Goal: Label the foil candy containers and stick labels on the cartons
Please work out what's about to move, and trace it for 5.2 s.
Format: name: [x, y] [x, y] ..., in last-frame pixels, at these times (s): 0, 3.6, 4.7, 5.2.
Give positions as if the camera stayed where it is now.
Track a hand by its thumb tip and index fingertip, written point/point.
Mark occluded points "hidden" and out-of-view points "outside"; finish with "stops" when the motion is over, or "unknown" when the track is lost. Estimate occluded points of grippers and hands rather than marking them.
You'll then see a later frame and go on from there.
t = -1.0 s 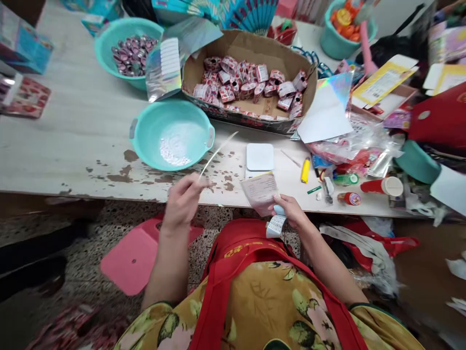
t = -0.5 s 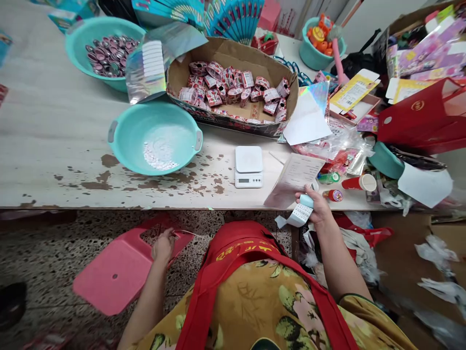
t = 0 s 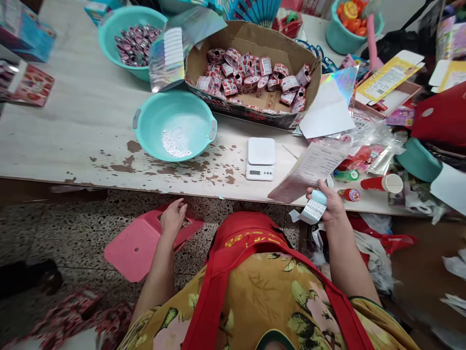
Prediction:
folded white and yellow papers: [309, 170] [178, 247] outside outside
blue-backed label roll: [315, 207] [313, 164] [111, 276] outside
left hand: [188, 204]/[185, 198] [178, 254]/[173, 255] outside outside
right hand: [316, 178]/[317, 184] [305, 148]/[297, 146] [86, 278]/[101, 263] outside

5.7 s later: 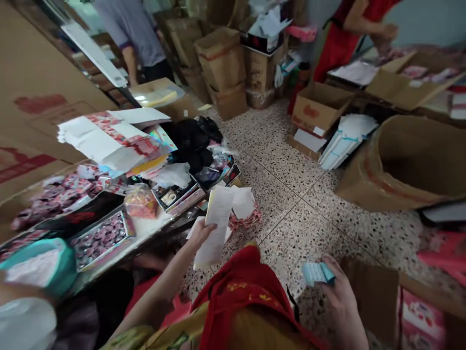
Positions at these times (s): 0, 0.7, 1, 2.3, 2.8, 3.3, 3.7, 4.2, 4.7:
folded white and yellow papers: [214, 226] [280, 95] [265, 72] hidden hidden [203, 57] [223, 58] [212, 58] [197, 65]
blue-backed label roll: [319, 273] [306, 116] [277, 83] hidden hidden [208, 60] [227, 62] [219, 59] [201, 49]
left hand: [216, 223]/[218, 220] [277, 99]/[277, 100] [263, 76]/[262, 79] [159, 68]/[154, 69] unknown
right hand: [325, 259]/[326, 256] [300, 107]/[300, 112] [269, 77]/[267, 84] unknown

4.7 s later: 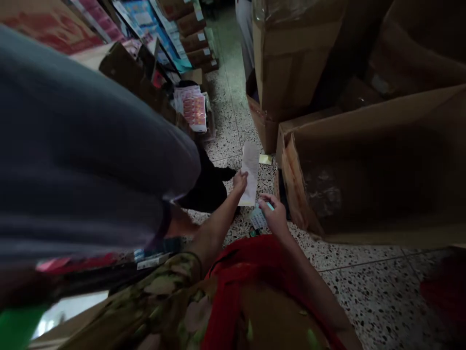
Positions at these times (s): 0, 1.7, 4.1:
folded white and yellow papers: [250, 173] [237, 155] [206, 14]
blue-backed label roll: [262, 214] [251, 138] outside
left hand: [251, 170]/[250, 169] [240, 152]/[242, 153] [203, 8]/[204, 13]
right hand: [260, 202]/[260, 198] [252, 130]/[256, 138] outside

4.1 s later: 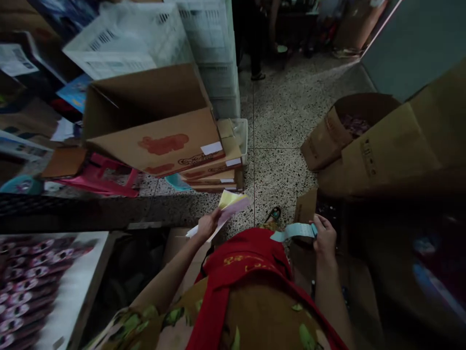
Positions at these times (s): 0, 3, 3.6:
folded white and yellow papers: [222, 212] [192, 2] [192, 2]
blue-backed label roll: [302, 230] outside [275, 22]
left hand: [218, 215]/[219, 211] [242, 4]/[239, 17] [277, 21]/[276, 26]
right hand: [313, 216]/[314, 218] outside [271, 17]/[268, 24]

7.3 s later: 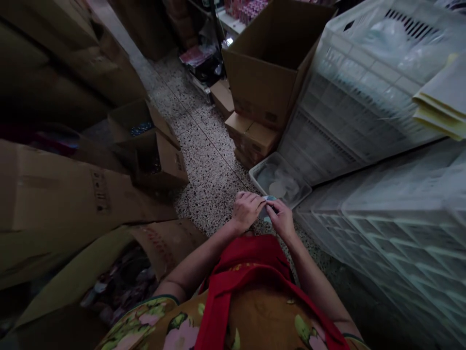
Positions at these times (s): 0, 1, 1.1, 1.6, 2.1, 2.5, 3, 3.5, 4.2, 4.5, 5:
blue-backed label roll: [269, 200] [265, 172] [264, 172] [252, 167] [246, 159] [240, 151] [241, 149] [244, 159] [269, 174] stops
small white printed label: hidden [262, 160] [259, 159] [250, 156] [234, 138] [233, 130] stops
left hand: [265, 201]/[264, 203] [259, 167]/[260, 164] [255, 160]/[254, 156] [249, 156]/[248, 156] [231, 138]/[231, 139] [231, 129]/[231, 131] [231, 129]/[230, 131] unknown
right hand: [266, 205]/[261, 203] [266, 169]/[262, 162] [265, 168]/[261, 161] [253, 165]/[252, 156] [246, 156]/[245, 146] [238, 144]/[234, 132] [237, 141]/[235, 131] [246, 156]/[245, 150] [270, 173]/[272, 172] [276, 173]/[275, 172] [273, 170]/[272, 169]

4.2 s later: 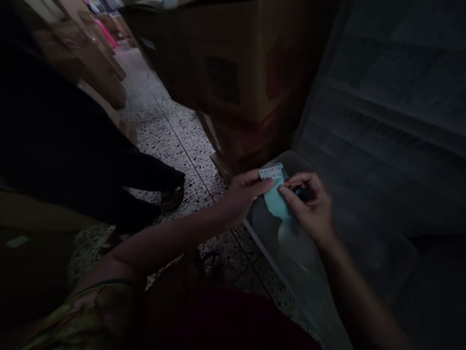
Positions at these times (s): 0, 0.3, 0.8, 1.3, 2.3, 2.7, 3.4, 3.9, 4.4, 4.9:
blue-backed label roll: [276, 193] [294, 189] [285, 184] [250, 176] [181, 168] [194, 159] [203, 140] [206, 141] [199, 144] [205, 159]
small white printed label: hidden hidden [286, 164] [254, 158] [183, 145] [194, 138] [202, 104] [204, 103] [205, 103] hidden
left hand: [279, 183]/[280, 182] [297, 184]/[288, 177] [285, 167]/[277, 159] [249, 160]/[247, 159] [175, 153]/[171, 146] [181, 134]/[182, 138] [194, 101]/[193, 104] [197, 101]/[197, 105] [193, 100]/[196, 102] [196, 150]/[203, 167]
right hand: [282, 189]/[288, 185] [306, 186]/[302, 186] [291, 173]/[288, 173] [253, 170]/[253, 167] [179, 154]/[182, 143] [188, 147]/[199, 137] [200, 129]/[198, 108] [199, 128]/[201, 109] [198, 136]/[201, 123] [209, 153]/[212, 151]

